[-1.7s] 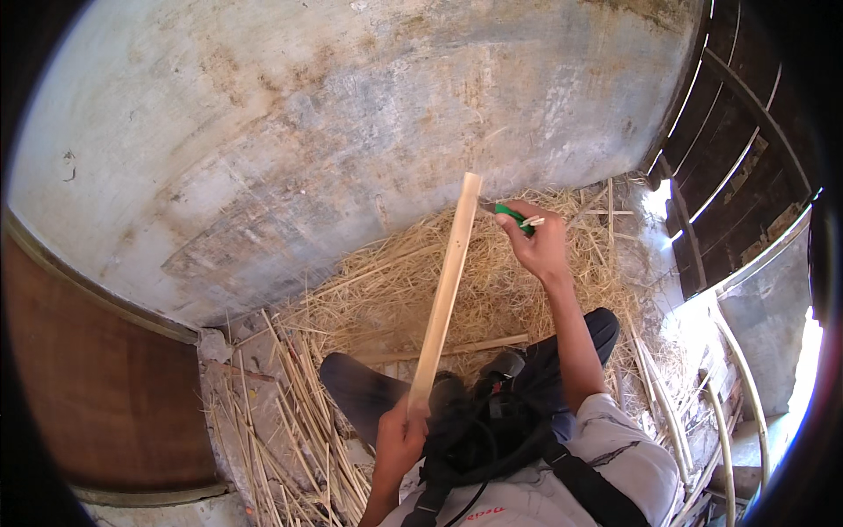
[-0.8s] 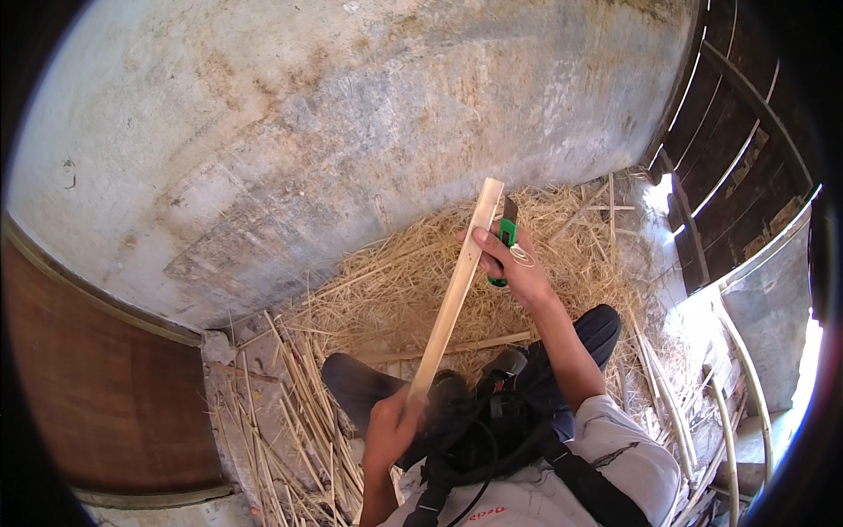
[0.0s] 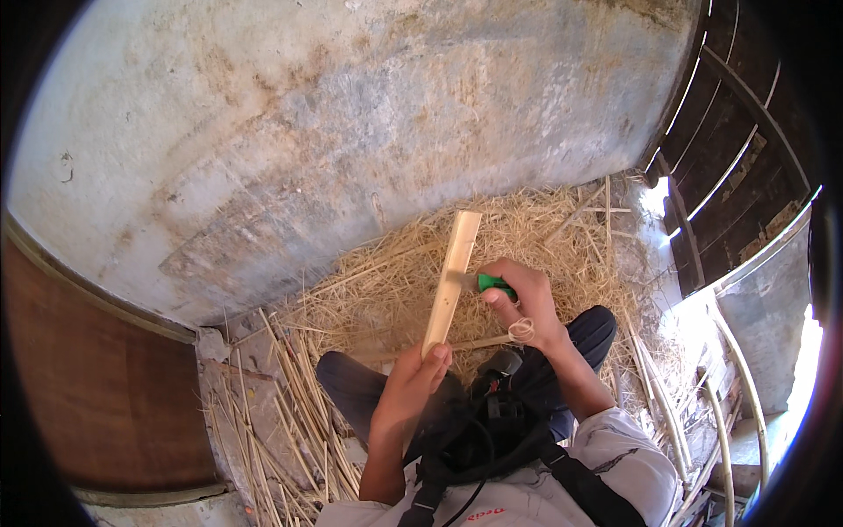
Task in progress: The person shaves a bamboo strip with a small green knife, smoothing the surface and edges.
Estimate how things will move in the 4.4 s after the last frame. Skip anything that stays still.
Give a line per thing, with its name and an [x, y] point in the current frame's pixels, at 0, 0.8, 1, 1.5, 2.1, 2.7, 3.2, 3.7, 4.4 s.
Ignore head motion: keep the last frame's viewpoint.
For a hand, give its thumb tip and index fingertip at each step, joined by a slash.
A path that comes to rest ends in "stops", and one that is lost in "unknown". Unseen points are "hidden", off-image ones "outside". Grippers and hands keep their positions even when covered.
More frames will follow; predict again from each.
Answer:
flat bamboo strip: [441, 314] [443, 328] [438, 330] [423, 341] [429, 347] [438, 314] [440, 319] [443, 335] [438, 313]
small green utility knife: [493, 283] [501, 271] [495, 270] [520, 242] [467, 321] [465, 326] [484, 291] [564, 195] [465, 321]
left hand: [440, 341]/[441, 370] [437, 371]/[439, 395] [434, 373]/[438, 396] [419, 385]/[415, 412] [420, 368]/[433, 395] [426, 358]/[431, 384] [430, 363]/[434, 384] [435, 384]/[435, 385] [434, 365]/[429, 361]
right hand: [476, 298]/[479, 274] [485, 282]/[500, 260] [489, 267]/[502, 251] [519, 246]/[507, 248] [452, 337]/[460, 308] [452, 342]/[458, 314] [465, 309]/[478, 286] [542, 197]/[546, 199] [454, 339]/[465, 311]

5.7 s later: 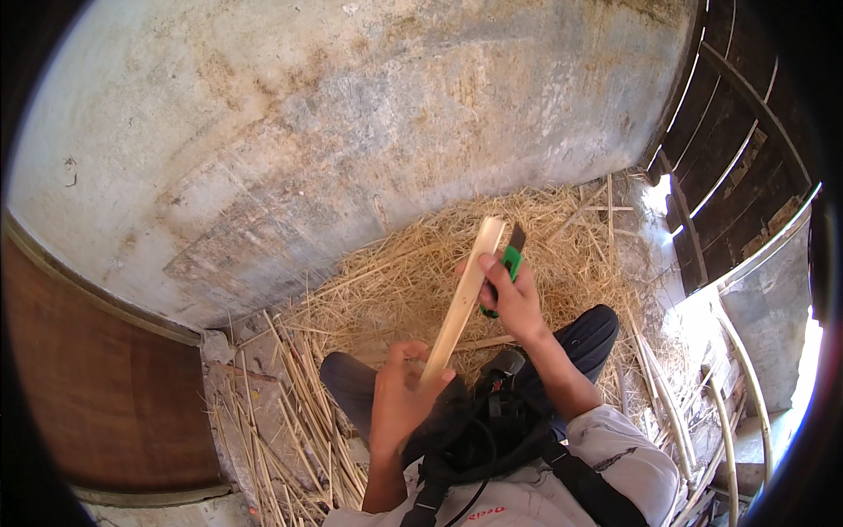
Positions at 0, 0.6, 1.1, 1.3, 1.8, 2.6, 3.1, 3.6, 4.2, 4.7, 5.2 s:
flat bamboo strip: [456, 319] [463, 321] [469, 253] [475, 252] [472, 251] [452, 280] [439, 282] [440, 292] [452, 262] [452, 268] [470, 339]
small green utility knife: [508, 263] [570, 224] [471, 331] [466, 332] [479, 312] [499, 252] [484, 252] [488, 276] [484, 291] [482, 286] [588, 187]
left hand: [442, 368]/[423, 347] [415, 387]/[417, 394] [420, 372]/[431, 385] [425, 371]/[437, 381] [432, 376]/[437, 377] [419, 394]/[424, 408] [413, 396]/[418, 413] [434, 391]/[423, 380] [442, 343]/[429, 311] [439, 354]/[426, 324] [440, 402]/[433, 382]
right hand: [482, 257]/[460, 270] [554, 207]/[527, 207] [461, 347]/[467, 321] [456, 349]/[463, 323] [467, 325]/[476, 307] [490, 260]/[497, 246] [473, 260]/[481, 245] [475, 289]/[479, 274] [472, 304]/[479, 283] [471, 297]/[482, 278] [572, 190]/[572, 185]

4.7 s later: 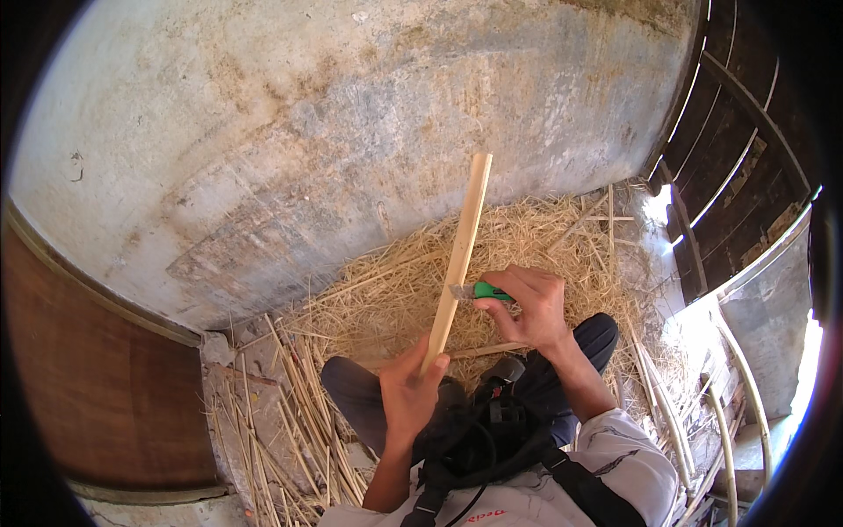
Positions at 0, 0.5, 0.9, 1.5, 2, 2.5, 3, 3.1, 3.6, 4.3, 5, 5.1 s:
flat bamboo strip: [456, 274] [472, 344] [437, 309] [446, 300] [445, 310] [436, 333] [447, 336] [446, 337] [439, 328] [440, 322] [431, 335] [438, 335]
small green utility knife: [485, 291] [589, 196] [502, 291] [468, 325] [485, 299] [519, 248] [507, 285] [506, 285] [499, 298] [484, 299] [521, 247] [517, 262]
left hand: [442, 358]/[429, 329] [442, 406]/[435, 385] [425, 382]/[413, 358] [437, 377]/[420, 355] [434, 387]/[422, 364] [427, 392]/[413, 371] [434, 388]/[422, 367] [436, 387]/[422, 366] [425, 377]/[413, 359] [426, 384]/[415, 365] [418, 392]/[409, 375] [424, 388]/[413, 368]
right hand: [474, 302]/[486, 284] [574, 199]/[573, 195] [484, 301]/[490, 285] [458, 338]/[468, 315] [481, 294]/[493, 279] [517, 250]/[503, 256] [470, 297]/[472, 291] [469, 295]/[472, 294] [483, 310]/[485, 294] [470, 311]/[479, 288] [517, 250]/[501, 250] [500, 265]/[484, 261]

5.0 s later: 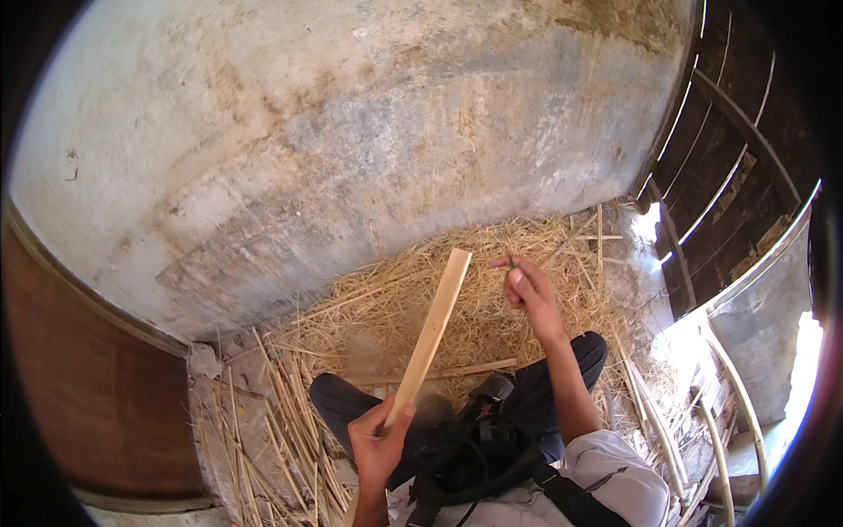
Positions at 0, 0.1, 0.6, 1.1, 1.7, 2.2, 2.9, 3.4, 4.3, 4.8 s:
flat bamboo strip: [423, 353] [430, 354] [445, 356] [446, 358] [450, 340] [439, 335] [437, 334] [432, 337] [422, 356] [428, 354]
small green utility knife: [514, 267] [510, 282] [515, 299] [519, 309] [516, 315] [475, 342] [472, 343] [471, 337] [512, 293] [465, 344]
left hand: [410, 410]/[400, 393] [415, 406]/[405, 386] [428, 409]/[422, 396] [433, 407]/[422, 374] [453, 372]/[438, 338] [440, 375]/[424, 338] [435, 382]/[424, 351] [432, 382]/[421, 358] [426, 393]/[415, 370] [433, 387]/[416, 362]
right hand: [510, 270]/[494, 271] [493, 285]/[477, 281] [483, 301]/[477, 299] [478, 309]/[475, 301] [480, 325]/[478, 309] [464, 358]/[469, 333] [464, 355]/[473, 331] [463, 348]/[472, 327] [499, 296]/[504, 285] [454, 356]/[465, 335]

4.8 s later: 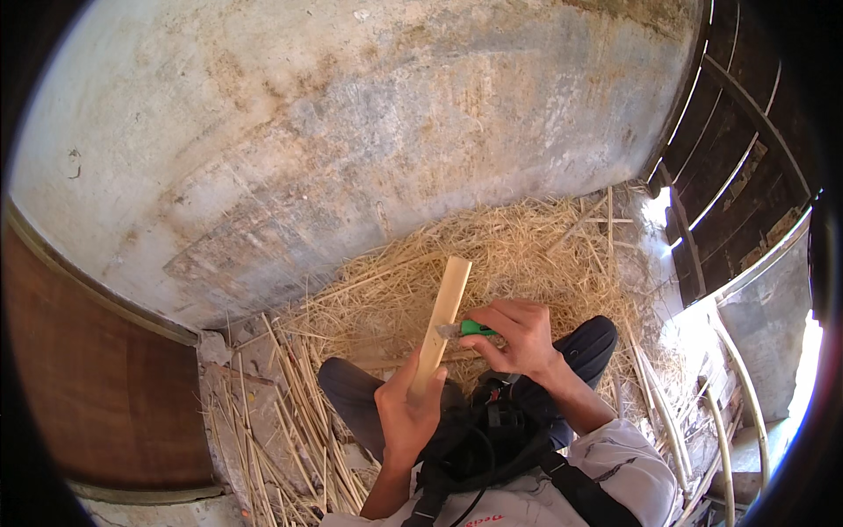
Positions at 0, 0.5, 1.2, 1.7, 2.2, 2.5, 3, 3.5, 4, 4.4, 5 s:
flat bamboo strip: [435, 339] [439, 341] [434, 341] [439, 332] [433, 333] [443, 353] [450, 342] [451, 342] [476, 324] [475, 287] [465, 248]
small green utility knife: [472, 328] [489, 304] [469, 335] [460, 341] [458, 327] [519, 241] [490, 299] [497, 286] [563, 238] [548, 263] [460, 344]
left hand: [440, 372]/[423, 346] [441, 379]/[429, 352] [432, 378]/[432, 360] [432, 376]/[442, 371] [429, 372]/[436, 366] [433, 388]/[440, 381] [440, 378]/[452, 368] [450, 388]/[441, 351] [428, 409]/[422, 386] [418, 385]/[420, 369] [423, 364]/[433, 357]
right hand: [461, 340]/[471, 319] [482, 303]/[492, 285] [460, 347]/[466, 326] [452, 354]/[459, 333] [449, 340]/[460, 321] [508, 249]/[517, 243] [463, 302]/[456, 288] [469, 286]/[470, 298] [544, 226]/[531, 236] [551, 247]/[531, 242] [452, 359]/[458, 338]

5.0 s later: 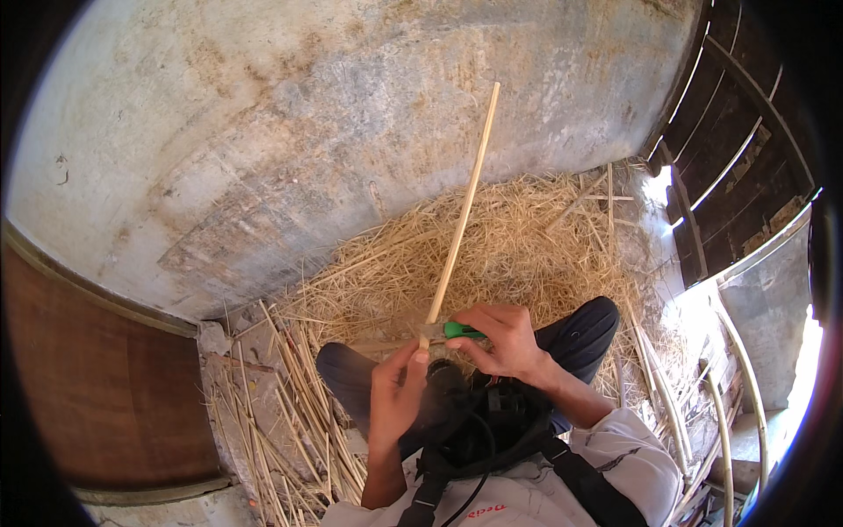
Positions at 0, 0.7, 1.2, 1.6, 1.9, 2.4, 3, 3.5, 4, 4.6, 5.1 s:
flat bamboo strip: [461, 228] [454, 232] [467, 253] [468, 278] [476, 269] [468, 265] [466, 241] [466, 249] [461, 253] [454, 257] [453, 259]
small green utility knife: [457, 329] [457, 323] [494, 277] [520, 247] [502, 277] [494, 289] [472, 319] [477, 312] [475, 310] stops
left hand: [419, 351]/[430, 343] [423, 355]/[421, 342] [429, 368]/[427, 356] [428, 382]/[425, 369] [434, 379]/[429, 364] [446, 357]/[438, 331] [447, 344]/[440, 324] [444, 349]/[433, 331] [441, 356]/[429, 335] [434, 362]/[422, 344] [432, 364]/[418, 346]
right hand: [449, 344]/[455, 323] [451, 334]/[458, 314] [482, 286]/[490, 272] [500, 254]/[505, 242] [478, 279]/[462, 285] [469, 286]/[447, 289] [466, 334]/[471, 314] [468, 323]/[476, 304] [466, 321]/[476, 300] [461, 319]/[471, 299] [459, 319]/[471, 299]

